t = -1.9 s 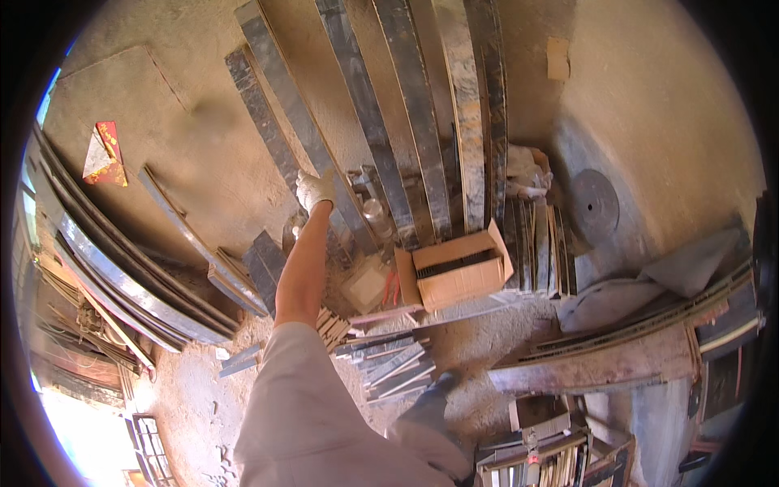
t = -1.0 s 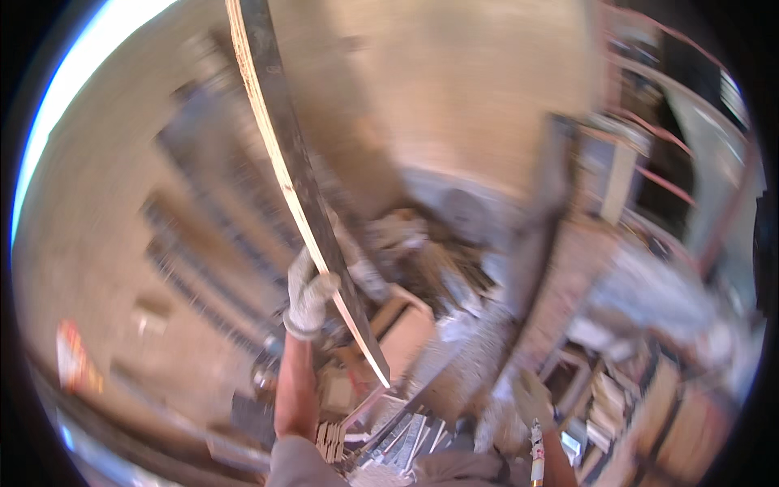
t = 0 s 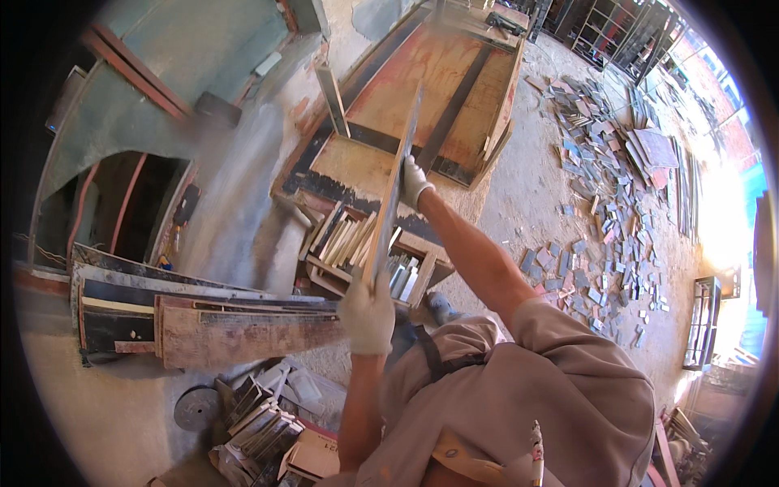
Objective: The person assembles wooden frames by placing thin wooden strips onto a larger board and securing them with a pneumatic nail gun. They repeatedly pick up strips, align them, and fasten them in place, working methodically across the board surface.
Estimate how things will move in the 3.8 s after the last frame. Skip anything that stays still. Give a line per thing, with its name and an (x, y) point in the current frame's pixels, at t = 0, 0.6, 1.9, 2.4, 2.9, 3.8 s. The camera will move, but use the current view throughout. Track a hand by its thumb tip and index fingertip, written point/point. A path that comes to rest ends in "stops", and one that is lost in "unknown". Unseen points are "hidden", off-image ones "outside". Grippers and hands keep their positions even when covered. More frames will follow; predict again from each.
long dark plywood strip: (396, 189) (409, 138) hidden hidden hidden hidden
left hand: (387, 271)/(378, 282) (406, 175)/(393, 173) (461, 256)/(458, 254) (564, 246)/(563, 243) (590, 275)/(589, 273) (585, 273)/(583, 270)
right hand: (411, 153)/(390, 162) (496, 241)/(477, 253) (543, 384)/(531, 383) (578, 330)/(572, 334) (575, 285)/(576, 295) (580, 281)/(579, 288)

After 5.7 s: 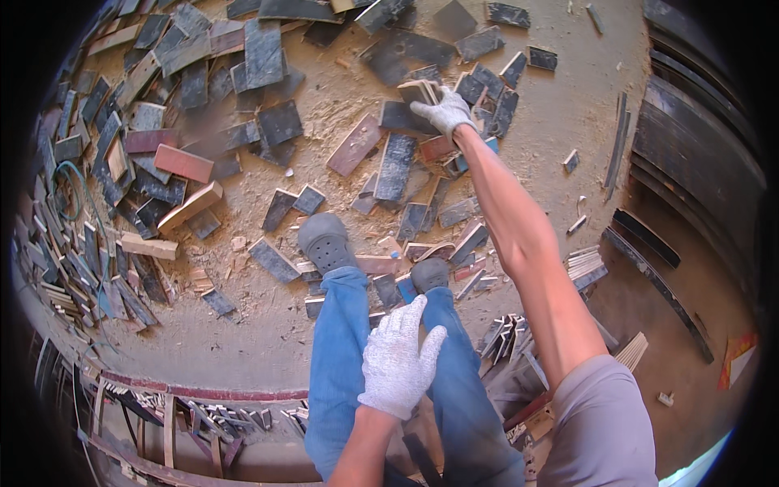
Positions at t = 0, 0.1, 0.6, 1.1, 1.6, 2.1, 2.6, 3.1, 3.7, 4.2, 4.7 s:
bunch of small plywood blocks: (420, 93) (424, 90) (413, 423) outside outside outside hidden hidden hidden hidden outside
small mottled plywood block: hidden hidden (416, 312) outside outside outside hidden hidden hidden hidden outside
short dark plywood slat: hidden hidden hidden hidden hidden hidden hidden hidden (97, 362) outside outside
short dark plywood slat: hidden hidden hidden hidden hidden hidden hidden hidden (92, 344) (165, 484) outside
left hand: (437, 331)/(420, 302) (433, 327)/(414, 297) (438, 412)/(403, 372) outside outside (358, 485)/(363, 481) outside (137, 444)/(135, 439) (135, 447)/(137, 440) outside outside
right hand: (411, 110)/(432, 94) (412, 107)/(446, 90) (430, 417)/(436, 373) outside outside outside (154, 431)/(157, 424) (98, 338)/(85, 323) (95, 386)/(100, 373) outside outside

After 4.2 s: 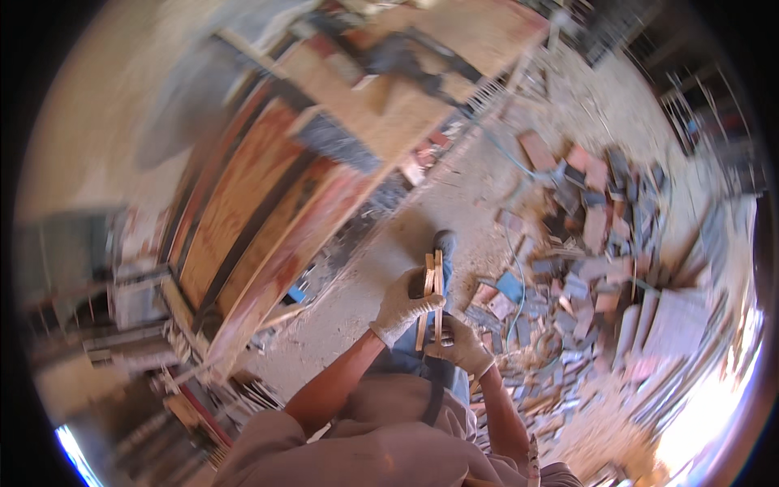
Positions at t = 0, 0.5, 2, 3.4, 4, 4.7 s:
long dark plywood strip: (222, 170) (222, 170) (224, 200) (240, 172) (243, 174) (234, 165)
short dark plywood slat: (425, 302) (239, 245) (212, 248) stops
short dark plywood slat: (438, 298) (309, 220) (270, 171) stops
left hand: (442, 302)/(434, 272) (245, 255)/(224, 237) (236, 183)/(227, 169) (235, 172)/(228, 161) (234, 184)/(225, 169) (283, 117)/(269, 98)
right hand: (426, 344)/(431, 320) (315, 249)/(312, 213) (299, 89)/(284, 82) (295, 103)/(286, 89) (302, 115)/(306, 92) (296, 114)/(306, 87)

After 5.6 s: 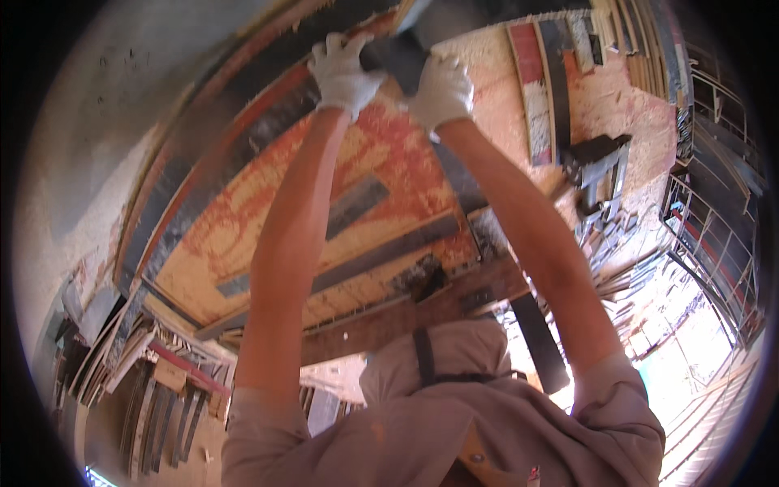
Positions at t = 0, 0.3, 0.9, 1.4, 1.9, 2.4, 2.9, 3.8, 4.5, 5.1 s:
short dark plywood slat: (353, 206) (353, 206) (351, 178) (371, 62) (372, 61) (369, 59) (377, 60) (361, 56) (376, 59) (380, 60)
pneumatic nail gun: (598, 168) (598, 168) (598, 168) (598, 168) (598, 168) (598, 168) (598, 168) (598, 168) (620, 177) (441, 123)
left hand: (379, 73)/(372, 38) (386, 145)/(349, 95) (358, 188)/(335, 157) (381, 90)/(372, 63) (390, 82)/(379, 48) (388, 67)/(370, 39) (401, 77)/(371, 39) (385, 47)/(362, 42) (382, 43)/(367, 43) (384, 40)/(369, 43)
right hand: (401, 99)/(438, 62) (405, 97)/(441, 61) (401, 102)/(434, 67) (401, 105)/(440, 59) (403, 105)/(440, 63) (404, 106)/(438, 65) (394, 99)/(437, 63) (491, 124)/(539, 90) (598, 181)/(603, 177) (444, 146)/(460, 104)

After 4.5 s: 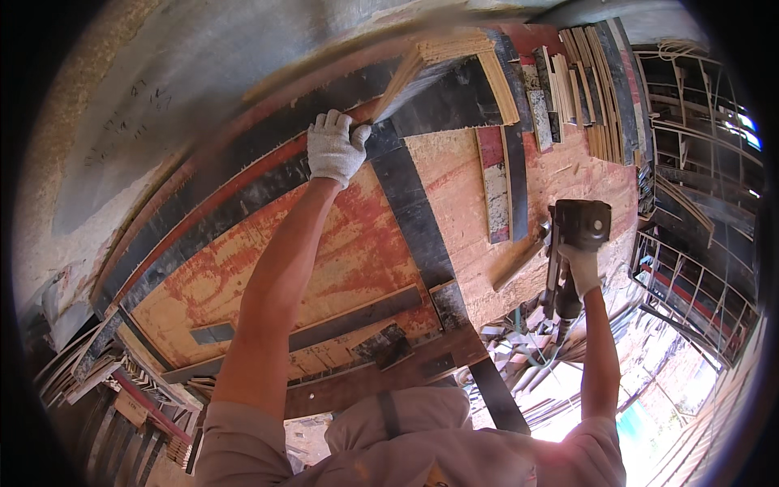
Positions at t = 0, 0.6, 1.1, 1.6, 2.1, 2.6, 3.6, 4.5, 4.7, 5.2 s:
small mottled plywood block: (383, 343) (383, 343) (383, 343) (383, 343) (383, 343) (383, 343) (390, 334) (383, 138) (381, 139) (378, 134)
short dark plywood slat: (358, 141) (360, 141) (361, 142) (358, 141) (338, 157) (322, 163) hidden (333, 157) stops
pneumatic nail gun: (576, 243) (406, 206) (400, 203) (398, 201) (400, 200) (387, 199) (487, 305) (459, 272) (450, 259) (427, 240)
left hand: (365, 126)/(352, 124) (367, 123)/(353, 124) (367, 125)/(353, 126) (366, 127)/(355, 122) (332, 186)/(315, 150) (334, 182)/(317, 148) (386, 343)/(380, 321) (385, 141)/(367, 132) stops
right hand: (555, 249)/(560, 245) (408, 225)/(425, 188) (400, 216)/(417, 186) (406, 217)/(418, 195) (400, 219)/(418, 190) (372, 220)/(367, 214) (480, 303)/(472, 283) (435, 279)/(433, 300) (427, 262)/(420, 259) (404, 238)/(401, 252)

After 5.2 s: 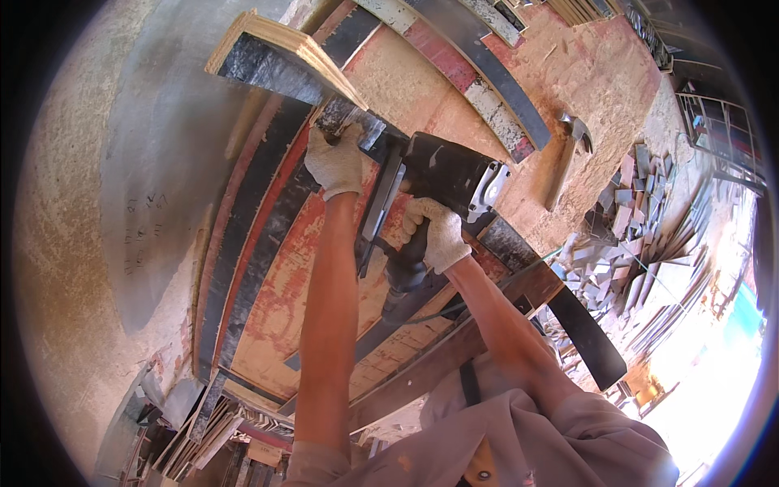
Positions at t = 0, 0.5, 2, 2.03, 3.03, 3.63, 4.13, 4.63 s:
small dark plywood block: hidden hidden hidden hidden (464, 304) (514, 257) (520, 257) (524, 264)
pneumatic nail gun: (432, 192) (429, 190) (400, 179) (399, 178) (740, 308) (620, 212) (565, 226) (550, 225)
left hand: (355, 127)/(332, 122) (354, 126)/(312, 108) (223, 38)/(280, 23) (223, 38)/(279, 24) (457, 291)/(441, 283) (507, 246)/(496, 260) (514, 252)/(498, 257) (515, 253)/(500, 259)
right hand: (415, 200)/(418, 214) (407, 203)/(414, 214) (373, 199)/(380, 220) (373, 198)/(380, 220) (715, 324)/(698, 292) (618, 234)/(612, 233) (573, 249)/(574, 245) (563, 239)/(568, 239)

